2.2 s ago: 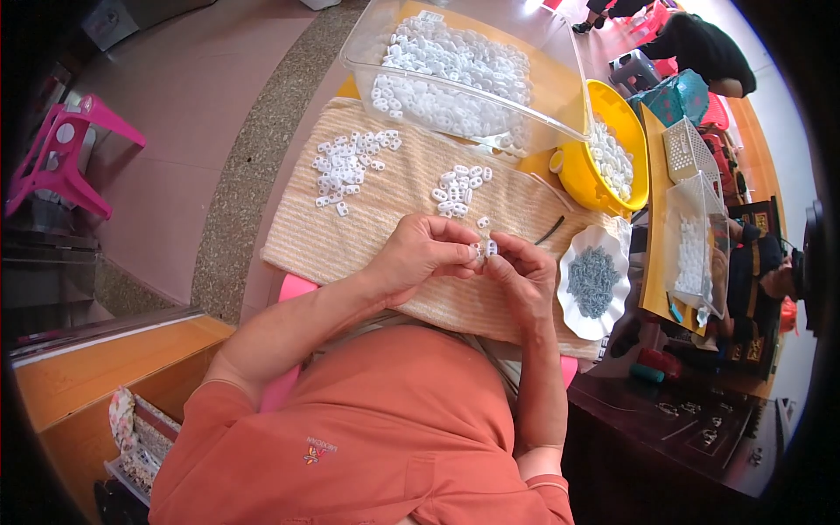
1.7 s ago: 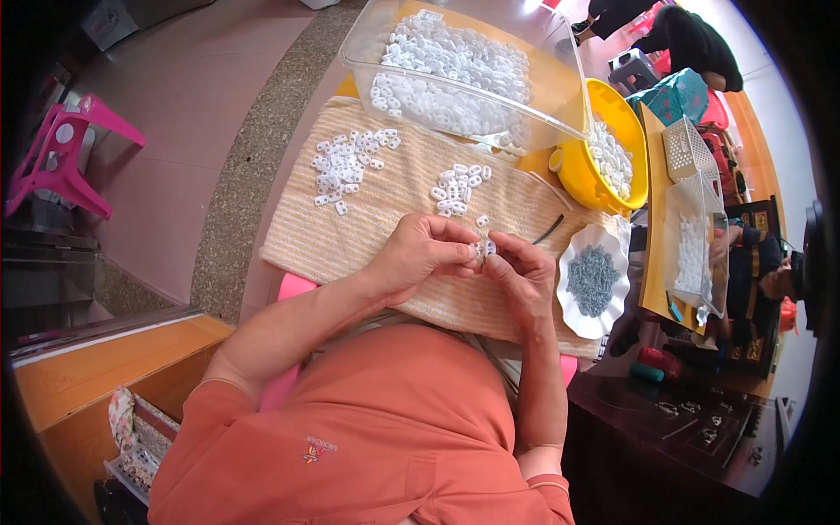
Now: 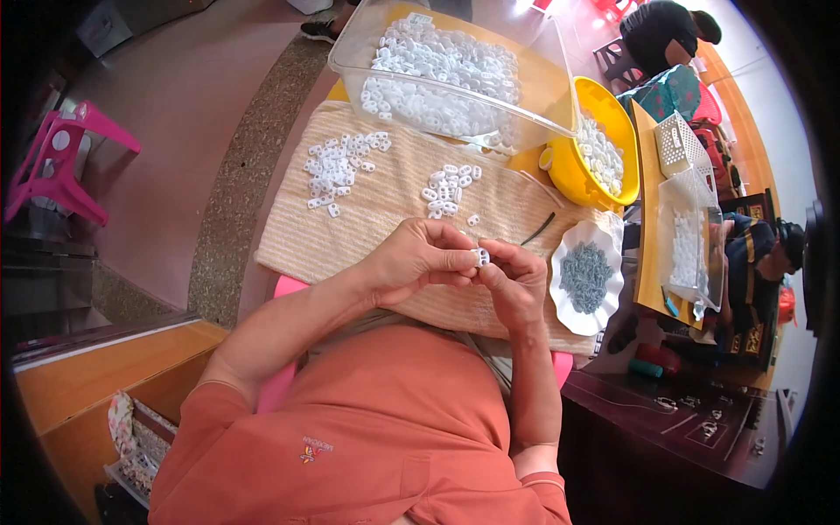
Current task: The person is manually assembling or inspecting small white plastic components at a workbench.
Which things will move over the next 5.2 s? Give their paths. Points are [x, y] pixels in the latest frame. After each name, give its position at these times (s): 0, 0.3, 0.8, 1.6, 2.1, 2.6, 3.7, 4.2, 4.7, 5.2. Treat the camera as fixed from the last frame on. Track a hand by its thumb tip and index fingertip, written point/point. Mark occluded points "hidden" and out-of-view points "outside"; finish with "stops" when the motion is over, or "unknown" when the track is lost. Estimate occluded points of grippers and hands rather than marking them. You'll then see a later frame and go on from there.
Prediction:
white oval plastic shell: [483, 257] [482, 259] [482, 263] [550, 230] hidden hidden hidden hidden hidden hidden
small white plastic insert: [472, 219] [472, 219] [472, 219] [472, 219] [472, 219] hidden [475, 260] stops
left hand: [469, 253]/[473, 250] [472, 257]/[472, 256] [473, 261]/[469, 263] [473, 255]/[477, 250] [444, 208]/[446, 201] [435, 199]/[438, 194] [473, 265]/[479, 255] stops
right hand: [481, 268]/[479, 242] [480, 270]/[480, 245] [474, 274]/[479, 248] [547, 230]/[556, 225] [563, 202]/[566, 191] [482, 227]/[477, 218] [529, 284]/[535, 279] [568, 303]/[576, 294] [560, 307]/[571, 295] [573, 299]/[578, 285]

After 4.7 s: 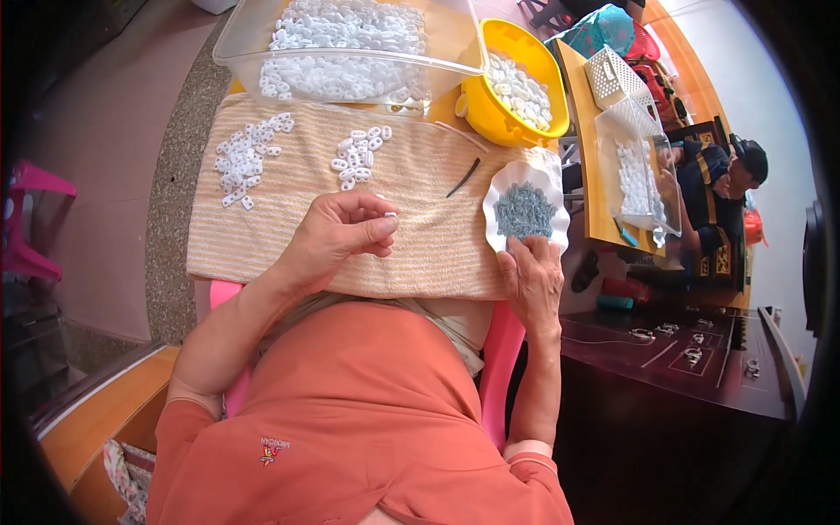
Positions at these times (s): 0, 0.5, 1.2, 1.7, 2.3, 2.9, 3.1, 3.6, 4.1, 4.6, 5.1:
small white plastic insert: [391, 215] [392, 216] [397, 225] [401, 233] [401, 234] [403, 232] [400, 229] [407, 235] stops
left hand: [389, 223]/[395, 215] [390, 225]/[395, 215] [396, 234]/[401, 226] [397, 240]/[405, 231] [394, 244]/[404, 228] [400, 235]/[404, 229] [398, 235]/[403, 227] [399, 236]/[407, 226] [402, 239]/[410, 228] [404, 240]/[406, 236] [403, 241]/[398, 237]
right hand: [504, 255]/[515, 241] [517, 245]/[520, 229] [517, 234]/[520, 225] [514, 232]/[516, 224] [517, 234]/[518, 228] [520, 231]/[523, 228] [522, 229]/[522, 227] [438, 233]/[434, 230] [422, 237]/[415, 237] [417, 243]/[416, 242] [414, 249]/[416, 240]

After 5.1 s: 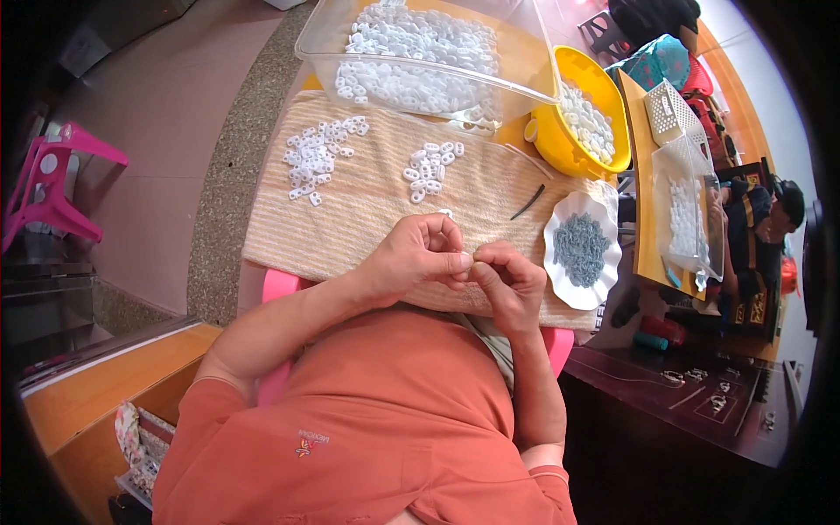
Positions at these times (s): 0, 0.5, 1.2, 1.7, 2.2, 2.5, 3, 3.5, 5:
right hand: [475, 266]/[478, 258] [479, 267]/[477, 255] [573, 249]/[578, 239] [481, 270]/[479, 257] [489, 256]/[482, 253] [487, 259]/[483, 256] [483, 261]/[479, 258] [484, 257]/[475, 257] [499, 249]/[497, 240]

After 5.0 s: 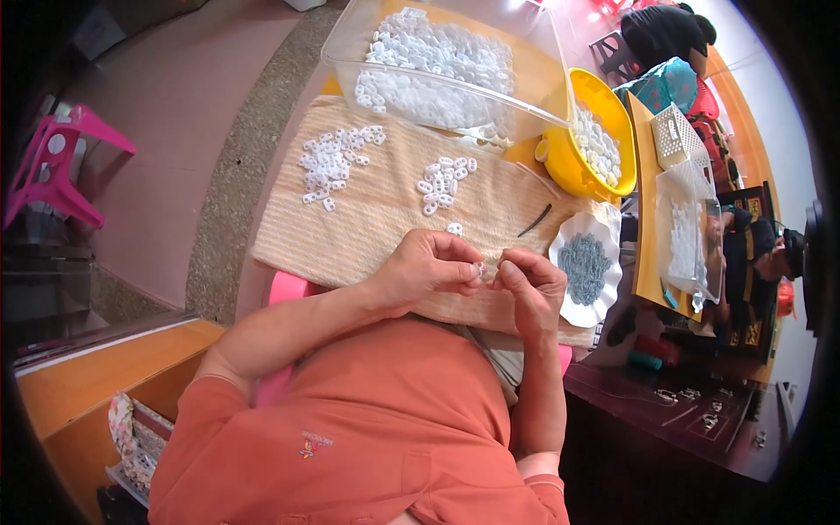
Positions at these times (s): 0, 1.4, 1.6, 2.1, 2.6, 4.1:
small white plastic insert: [482, 270] [485, 270] [484, 269] [475, 250] [472, 247] hidden
white oval plastic shell: hidden hidden hidden [492, 232] [503, 235] [489, 253]
left hand: [474, 267]/[478, 261] [477, 272]/[484, 264] [476, 274]/[484, 264] [466, 254]/[472, 244] [463, 250]/[469, 240] unknown
right hand: [505, 264]/[503, 256] [453, 213]/[455, 200] [464, 222]/[460, 201] [486, 242]/[487, 221] [498, 244]/[497, 227] [486, 266]/[484, 244]

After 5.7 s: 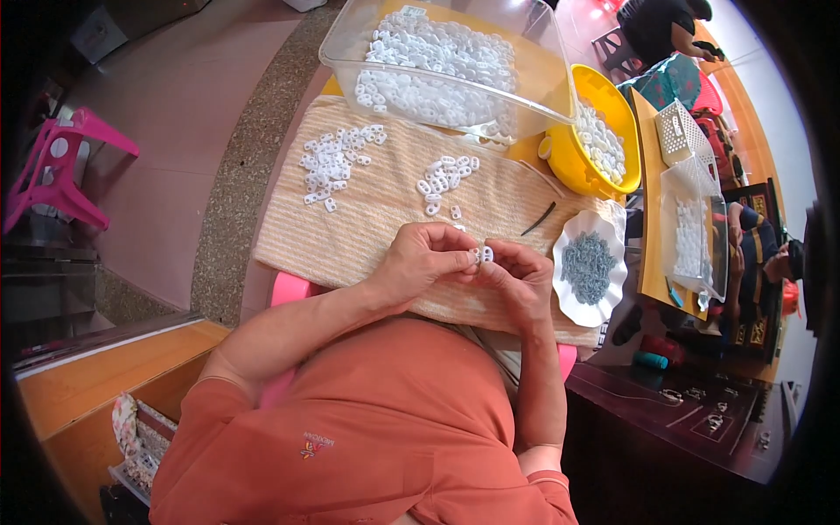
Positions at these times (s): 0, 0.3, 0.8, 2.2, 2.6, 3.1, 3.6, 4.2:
white oval plastic shell: [487, 255] [486, 255] [485, 257] [489, 273] [485, 279] [500, 259] hidden hidden
left hand: [471, 257]/[475, 247] [472, 256]/[477, 250] [472, 258]/[478, 252] [480, 273]/[473, 270] [481, 278]/[473, 278] [477, 258]/[475, 258] [473, 251]/[471, 251] [397, 181]/[397, 167]
right hand: [482, 265]/[485, 243] [483, 266]/[483, 246] [483, 267]/[483, 245] [483, 285]/[488, 256] [477, 291]/[478, 268] [495, 267]/[497, 256] [628, 172]/[641, 160] [499, 227]/[502, 215]

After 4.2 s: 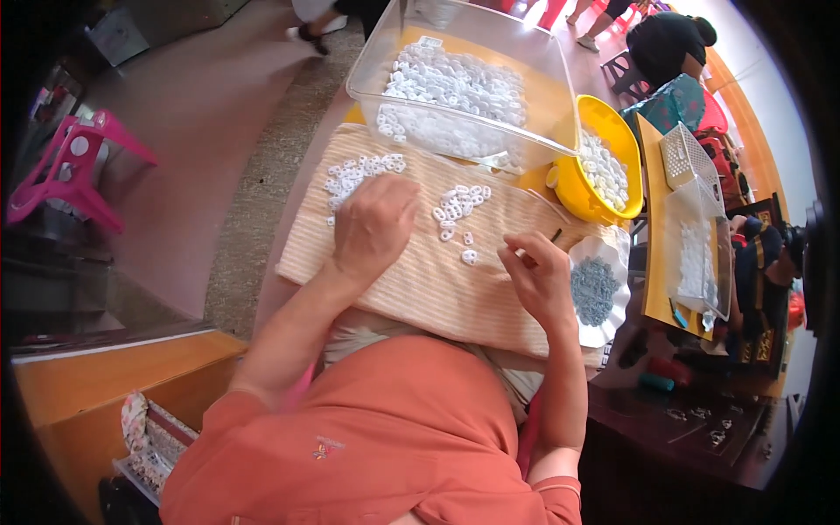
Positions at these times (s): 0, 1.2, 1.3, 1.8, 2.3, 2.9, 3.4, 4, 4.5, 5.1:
small white plastic insert: hidden hidden hidden hidden [421, 188] [439, 201] [445, 210] [447, 212] hidden hidden
left hand: [416, 207]/[416, 193] [382, 187]/[378, 190] [380, 186]/[376, 187] [397, 177]/[393, 176] [421, 194]/[420, 196] [432, 200]/[434, 194] [438, 213]/[440, 204] [441, 215]/[443, 208] unknown
right hand: [509, 252]/[512, 240] [535, 301]/[537, 291] [534, 302]/[536, 292] [545, 305]/[548, 295] [557, 313]/[558, 305] [595, 315]/[600, 309] [582, 315]/[585, 307] [566, 311]/[572, 302] [556, 312]/[567, 305] [560, 308]/[566, 305]

